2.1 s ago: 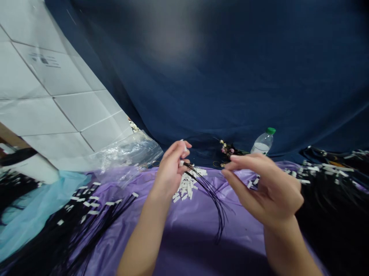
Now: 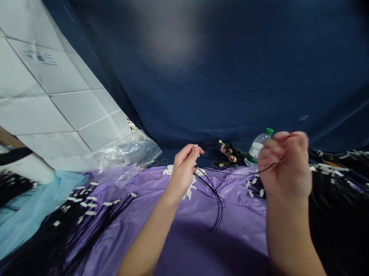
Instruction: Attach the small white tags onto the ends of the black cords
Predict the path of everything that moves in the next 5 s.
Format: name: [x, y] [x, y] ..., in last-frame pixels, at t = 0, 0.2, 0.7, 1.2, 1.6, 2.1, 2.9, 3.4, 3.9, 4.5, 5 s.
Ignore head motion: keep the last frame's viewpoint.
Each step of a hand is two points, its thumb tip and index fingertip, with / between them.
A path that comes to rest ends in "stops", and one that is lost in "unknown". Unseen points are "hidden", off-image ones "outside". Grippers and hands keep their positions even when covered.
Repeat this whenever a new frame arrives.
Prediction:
bundle of thin black cords: [208, 178] [210, 177] [213, 178] [213, 179] [212, 179] [211, 179] [198, 179] [192, 177] [194, 175] [203, 177] [204, 180]
small white plastic tag: [196, 147] [199, 147] [205, 152] [206, 153] [206, 153] [207, 153] [178, 142] [182, 144] [183, 145] [189, 145] [194, 150]
left hand: [200, 146]/[204, 154] [203, 147]/[206, 154] [207, 150]/[212, 155] [208, 152]/[213, 154] [208, 153]/[213, 154] [209, 156]/[214, 160] [179, 138]/[183, 142] [182, 141]/[187, 144] [183, 141]/[187, 145] [191, 141]/[194, 148] [195, 144]/[198, 155]
right hand: [284, 138]/[288, 140] [223, 159]/[229, 153] [223, 161]/[236, 160] [225, 160]/[239, 159] [225, 160]/[239, 159] [222, 160]/[239, 160] [223, 176]/[231, 176] [204, 184]/[203, 196] [236, 163]/[247, 160] [225, 161]/[235, 145] [221, 159]/[231, 145]

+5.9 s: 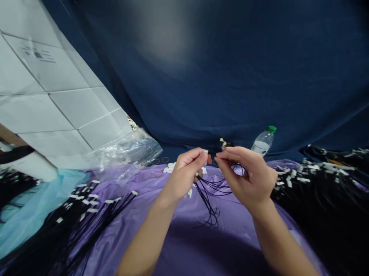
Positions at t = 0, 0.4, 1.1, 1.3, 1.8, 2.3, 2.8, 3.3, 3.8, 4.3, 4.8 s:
bundle of thin black cords: [208, 185] [198, 177] [200, 178] [201, 178] [201, 175] [201, 175] [201, 175] [205, 177] [211, 183] [191, 169] [193, 166]
small white plastic tag: [206, 153] [187, 145] [185, 144] [186, 144] [190, 143] [195, 144] [196, 144] [199, 147] [207, 153] [169, 140] [184, 143]
left hand: [210, 152]/[210, 164] [189, 140]/[192, 148] [186, 139]/[190, 145] [189, 139]/[192, 147] [194, 142]/[198, 149] [197, 146]/[202, 149] [197, 146]/[202, 147] [202, 149]/[205, 155] [210, 153]/[212, 165] [170, 136]/[174, 140] [185, 140]/[188, 144]
right hand: [220, 160]/[226, 149] [224, 176]/[228, 176] [222, 147]/[231, 139] [262, 130]/[262, 130] [217, 163]/[224, 140] [216, 164]/[222, 144] [220, 162]/[226, 143] [224, 160]/[234, 144] [221, 158]/[223, 150] [223, 190]/[220, 190] [194, 185]/[186, 188]

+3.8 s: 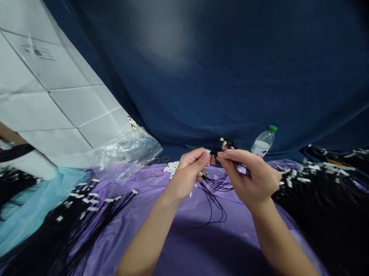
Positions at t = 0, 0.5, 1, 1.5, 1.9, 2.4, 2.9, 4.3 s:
bundle of thin black cords: [212, 182] [192, 168] [194, 165] [199, 173] [193, 176] [190, 178] [187, 174] [203, 173]
small white plastic tag: [208, 153] [170, 139] [185, 142] [186, 143] [183, 142] [183, 142] [185, 143] [187, 142]
left hand: [211, 153]/[212, 165] [171, 135]/[175, 139] [185, 139]/[189, 143] [188, 137]/[191, 147] [184, 136]/[188, 144] [182, 136]/[187, 145] [184, 139]/[190, 146] [187, 137]/[193, 146]
right hand: [222, 158]/[225, 149] [224, 189]/[221, 189] [195, 184]/[186, 187] [194, 196]/[187, 199] [190, 202]/[183, 202] [189, 197]/[181, 197] [189, 193]/[184, 199] [224, 167]/[221, 149]

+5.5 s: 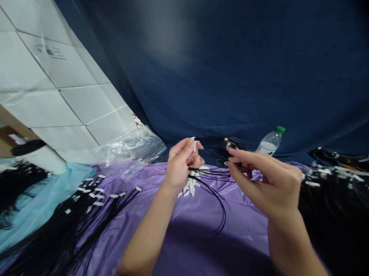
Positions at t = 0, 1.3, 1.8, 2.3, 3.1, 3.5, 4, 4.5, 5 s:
bundle of thin black cords: [208, 173] [209, 178] [210, 180] [211, 180] [205, 167] [200, 164] [197, 166] [205, 166] [206, 169]
small white plastic tag: [194, 144] [200, 148] [203, 150] [205, 150] [184, 139] [180, 139] [183, 141] [187, 141] [192, 143]
left hand: [194, 138]/[201, 149] [201, 143]/[206, 154] [204, 145]/[208, 156] [206, 144]/[210, 156] [184, 133]/[190, 142] [179, 133]/[187, 142] [181, 137]/[190, 144] [187, 136]/[193, 144] [191, 138]/[198, 147]
right hand: [234, 163]/[229, 152] [225, 163]/[220, 161] [225, 163]/[219, 162] [222, 162]/[218, 161] [222, 173]/[220, 171] [205, 176]/[200, 174] [206, 176]/[203, 176] [268, 139]/[254, 141] [225, 165]/[222, 164]

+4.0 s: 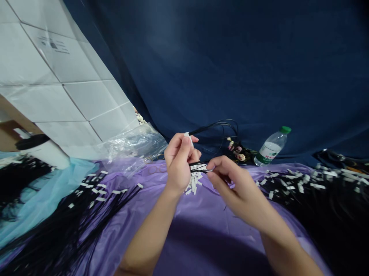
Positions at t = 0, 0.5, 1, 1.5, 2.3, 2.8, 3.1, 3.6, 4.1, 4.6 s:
bundle of thin black cords: [203, 165] [211, 164] [212, 168] [213, 169] [217, 174] [221, 182] [214, 172] [196, 161] [193, 162] [194, 165]
small white plastic tag: [189, 138] [193, 139] [197, 141] [198, 141] [206, 144] [216, 149] [202, 141] [173, 133] [174, 134] [178, 134]
left hand: [187, 134]/[195, 142] [193, 134]/[198, 142] [197, 136]/[204, 145] [196, 136]/[204, 146] [208, 141]/[212, 153] [220, 148]/[221, 159] [203, 138]/[208, 148] [171, 130]/[177, 136] [174, 133]/[178, 137] [176, 131]/[182, 140]
right hand: [212, 175]/[208, 175] [279, 138]/[263, 140] [232, 164]/[229, 164] [233, 166]/[230, 166] [233, 163]/[229, 158] [224, 161]/[218, 159] [230, 165]/[245, 148] [201, 180]/[201, 181] [202, 173]/[197, 170] [201, 183]/[198, 182]

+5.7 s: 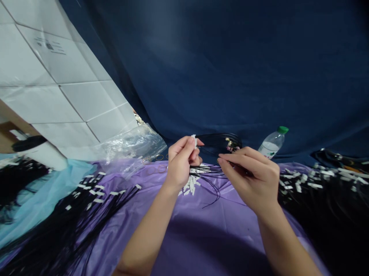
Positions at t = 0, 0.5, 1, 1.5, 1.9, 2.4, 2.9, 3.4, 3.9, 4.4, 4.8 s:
bundle of thin black cords: [209, 169] [209, 168] [208, 170] [205, 169] [206, 169] [210, 172] [209, 173] [207, 176] [211, 182] [213, 183] [211, 178]
small white plastic tag: [194, 140] [195, 140] [194, 140] [192, 139] [192, 139] [200, 143] [199, 143] [200, 146] [206, 149] [208, 150] [205, 147]
left hand: [196, 136]/[202, 146] [196, 136]/[202, 146] [195, 136]/[202, 146] [193, 135]/[199, 144] [194, 135]/[199, 145] [201, 139]/[205, 149] [201, 138]/[204, 149] [202, 140]/[205, 150] [208, 144]/[213, 155] [209, 147]/[216, 155] [204, 143]/[211, 150]
right hand: [224, 160]/[218, 159] [224, 160]/[218, 159] [221, 163]/[215, 162] [216, 167]/[211, 165] [218, 165]/[214, 164] [223, 160]/[219, 160] [219, 162]/[214, 162] [218, 169]/[214, 168] [217, 165]/[215, 163] [218, 164]/[215, 166] [218, 160]/[215, 159]

